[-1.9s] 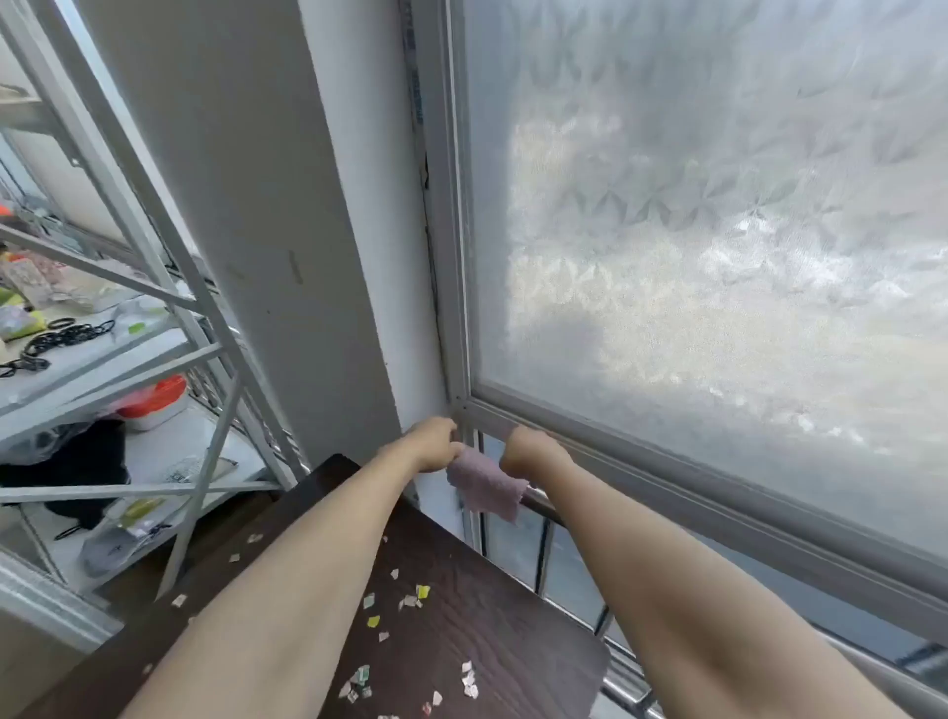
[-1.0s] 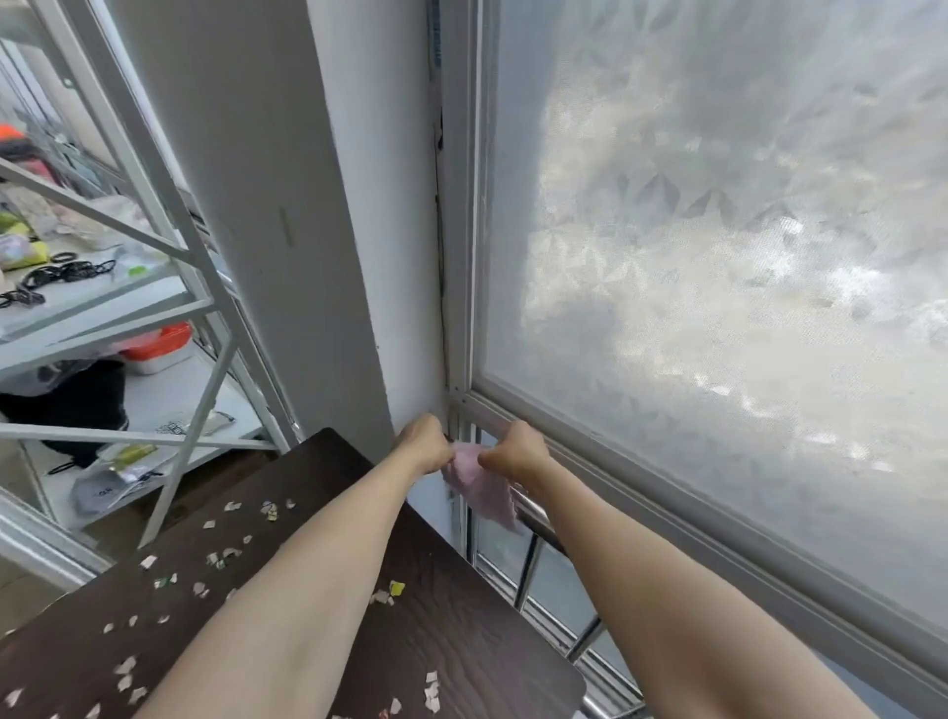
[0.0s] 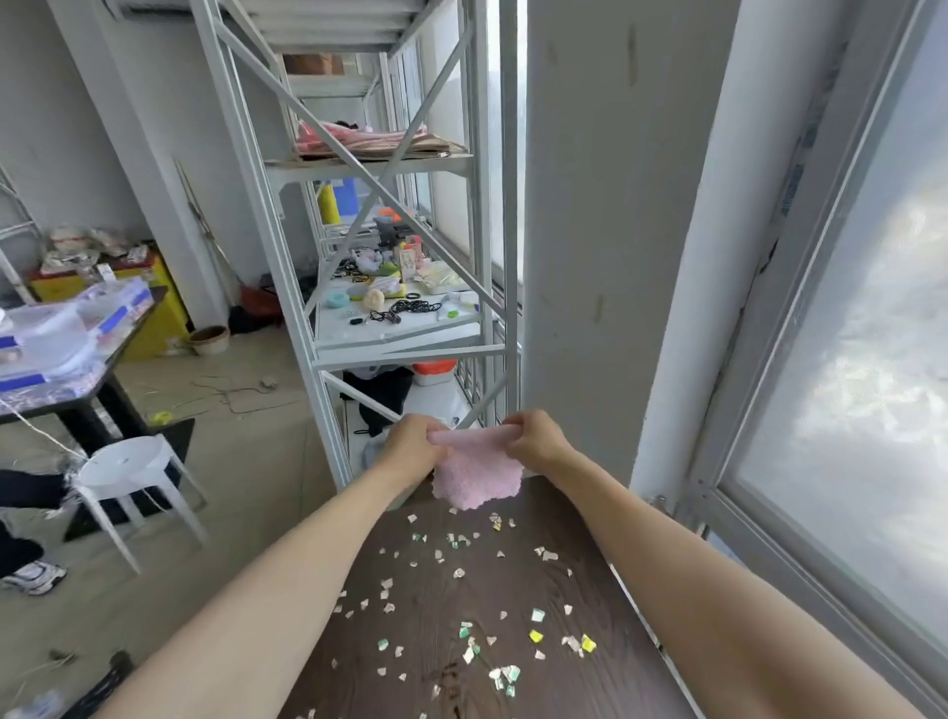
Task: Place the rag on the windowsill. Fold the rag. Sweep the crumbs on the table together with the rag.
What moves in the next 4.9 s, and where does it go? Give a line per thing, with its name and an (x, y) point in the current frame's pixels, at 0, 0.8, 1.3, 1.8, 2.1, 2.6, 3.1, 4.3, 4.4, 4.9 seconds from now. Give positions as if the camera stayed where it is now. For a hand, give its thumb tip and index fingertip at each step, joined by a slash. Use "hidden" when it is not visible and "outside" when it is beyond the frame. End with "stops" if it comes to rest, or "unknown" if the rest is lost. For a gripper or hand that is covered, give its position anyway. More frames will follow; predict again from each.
pink rag: (476, 464) (434, 444) (433, 453) (400, 469) (396, 485) (434, 520) (500, 522) (445, 577) (458, 550) (498, 506)
colorful paper crumbs: (471, 630) (471, 630) (471, 630) (471, 630) (471, 630) (471, 630) (471, 630) (438, 607) (434, 578) (434, 578)
left hand: (445, 454)/(454, 459) (394, 394)/(395, 418) (409, 454)/(418, 456) (397, 452)/(416, 457) (397, 475)/(406, 468) (427, 519)/(430, 509) (462, 527)/(461, 520) (394, 546)/(396, 527) (386, 546)/(387, 527) (371, 551)/(383, 530)
right hand: (514, 449)/(503, 429) (480, 408)/(465, 429) (439, 417)/(435, 426) (408, 429)/(412, 446) (393, 462)/(396, 492) (436, 507)/(432, 513) (499, 513)/(507, 517) (468, 593)/(462, 588) (481, 562)/(475, 561) (509, 519)/(512, 514)

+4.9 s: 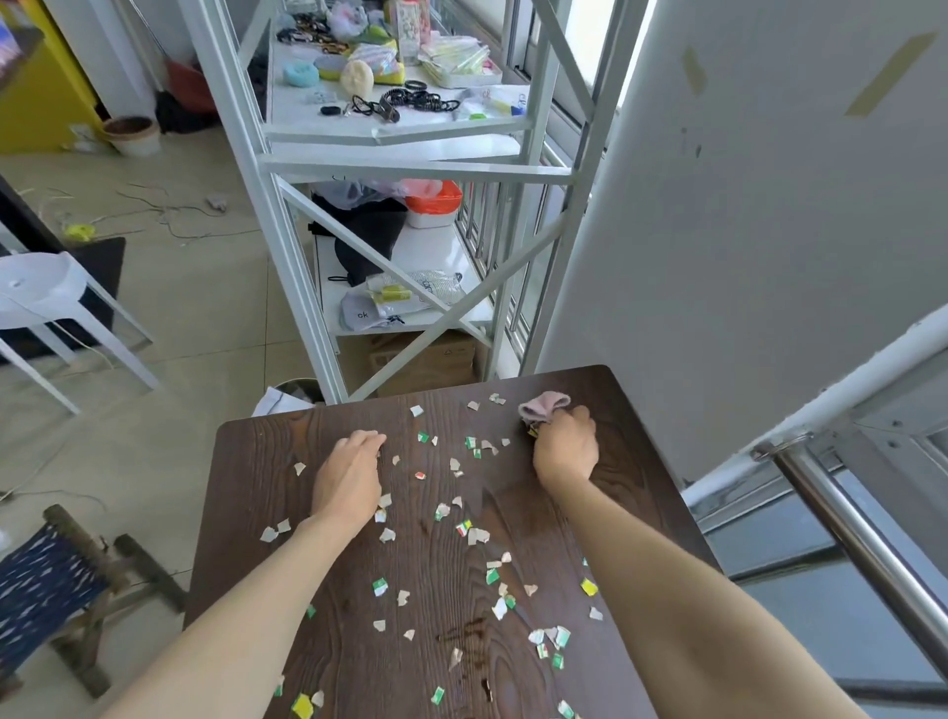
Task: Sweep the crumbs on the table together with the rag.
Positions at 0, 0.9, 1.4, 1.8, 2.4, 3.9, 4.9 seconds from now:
pink rag: (542, 409) (504, 386) (394, 442) (365, 515) (312, 478) (397, 502) (595, 489)
colorful paper crumbs: (474, 541) (474, 541) (395, 524) (360, 585) (363, 585) (395, 641) (395, 641)
left hand: (362, 457)/(379, 427) (353, 462)/(377, 423) (345, 464)/(374, 423) (292, 478)/(318, 441) (226, 526)/(235, 487) (253, 537)/(267, 498) (343, 529)/(363, 492)
right hand: (558, 429)/(559, 420) (520, 396)/(518, 393) (418, 443)/(402, 438) (393, 513)/(389, 520) (334, 480)/(326, 479) (417, 486)/(419, 504) (625, 499)/(608, 485)

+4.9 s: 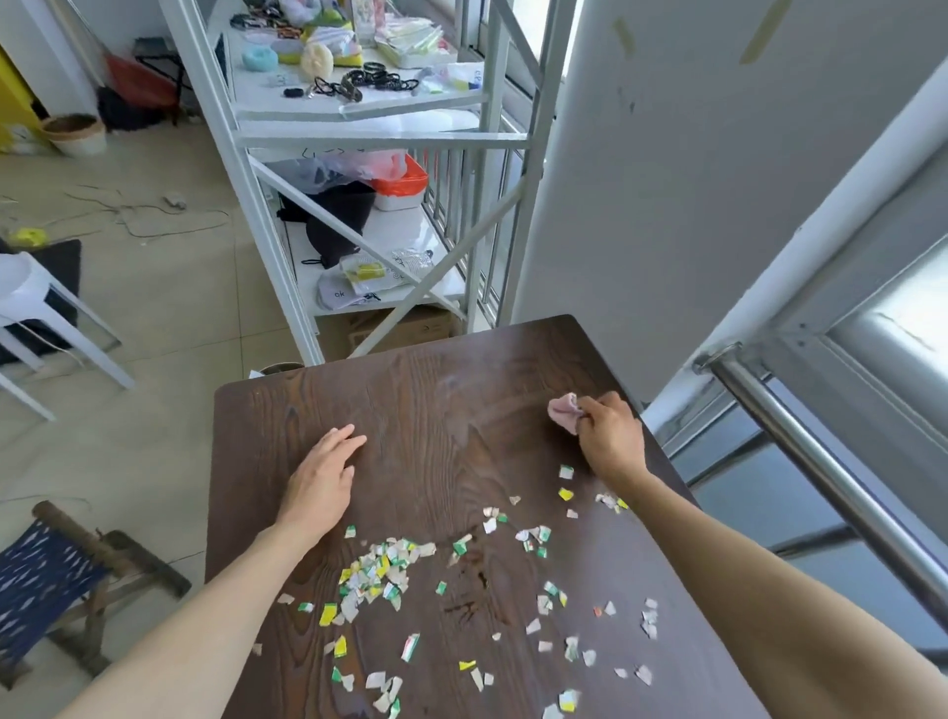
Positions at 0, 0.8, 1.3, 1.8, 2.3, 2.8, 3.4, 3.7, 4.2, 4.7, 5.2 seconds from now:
pink rag: (566, 412) (493, 493) (613, 493) (510, 535) (683, 570) (531, 613) (575, 650) (503, 591) (372, 535) (466, 642) (396, 625)
colorful paper crumbs: (382, 571) (382, 571) (382, 571) (382, 571) (382, 571) (447, 568) (416, 590) (403, 585) (340, 572) (342, 576) (337, 589)
left hand: (345, 463)/(360, 431) (407, 465)/(424, 436) (434, 479)/(444, 442) (434, 479)/(443, 445) (408, 495)/(418, 465) (399, 518)/(415, 488) (297, 584)/(318, 538) (298, 583)/(316, 536) (294, 582)/(305, 528) (271, 589)/(292, 536) (257, 609)/(269, 559)
right hand: (591, 416)/(577, 408) (510, 501)/(506, 496) (626, 509)/(624, 499) (534, 546)/(538, 541) (700, 589)/(692, 574) (557, 636)/(544, 607) (582, 680)/(582, 644) (503, 622)/(513, 576) (385, 546)/(380, 539) (475, 637)/(471, 638) (410, 611)/(395, 621)

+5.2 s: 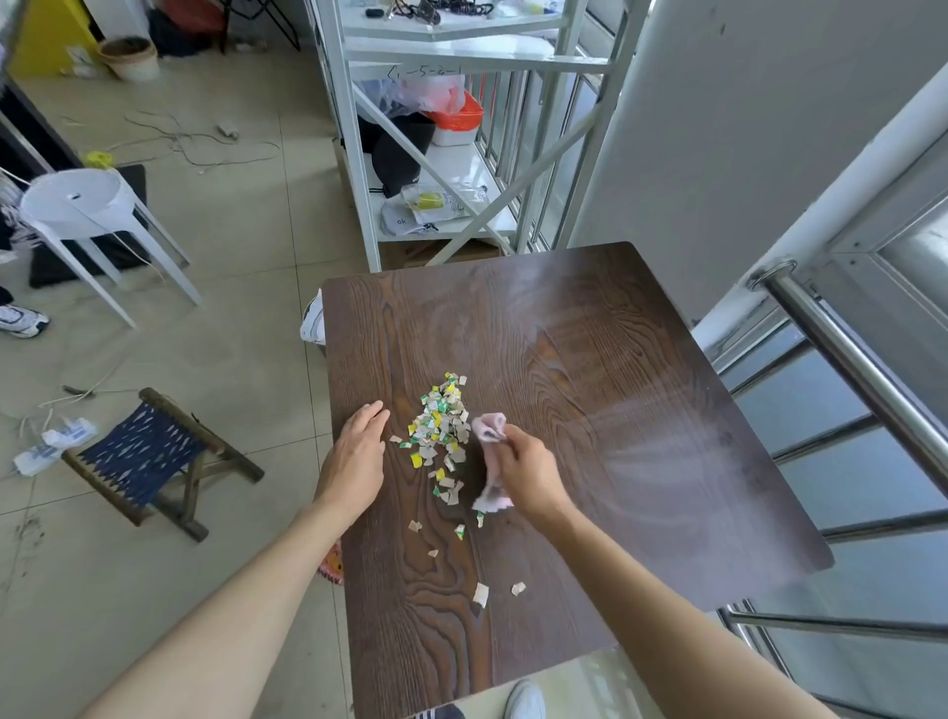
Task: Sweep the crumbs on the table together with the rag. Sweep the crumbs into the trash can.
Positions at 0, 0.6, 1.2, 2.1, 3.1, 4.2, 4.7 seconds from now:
pink rag: (492, 452) (497, 554) (427, 436) (404, 450) (392, 389) (396, 411) (344, 421)
colorful paper crumbs: (440, 430) (439, 429) (422, 414) (422, 406) (397, 428) (374, 438) (333, 449)
left hand: (377, 440)/(382, 407) (375, 447)/(380, 413) (370, 447)/(379, 410) (344, 455)/(356, 415) (392, 511)/(401, 478) (391, 541)/(407, 498) (388, 543)/(407, 496)
right hand: (503, 443)/(491, 450) (500, 548)/(505, 536) (441, 433)/(445, 428) (416, 447)/(421, 441) (413, 391)/(398, 384) (408, 408)/(396, 392) (359, 413)/(342, 399)

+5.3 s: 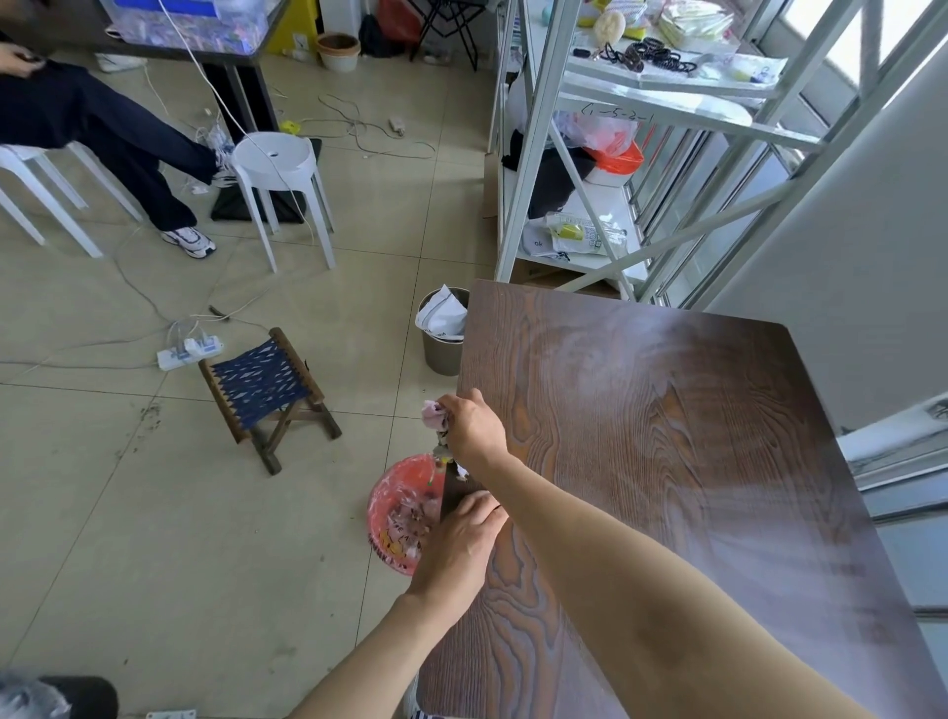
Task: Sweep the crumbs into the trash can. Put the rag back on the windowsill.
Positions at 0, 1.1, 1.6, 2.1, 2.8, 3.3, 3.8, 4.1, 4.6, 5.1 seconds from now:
pink rag: (438, 422) (454, 445) (397, 415) (419, 425) (509, 439) (679, 452) outside outside outside outside
left hand: (482, 532)/(517, 494) (468, 556)/(507, 518) unknown
right hand: (462, 427)/(442, 408) (476, 451)/(461, 436) (421, 438)/(404, 417) (438, 420)/(433, 419) (523, 422)/(509, 424) (718, 423)/(703, 431) outside outside outside outside

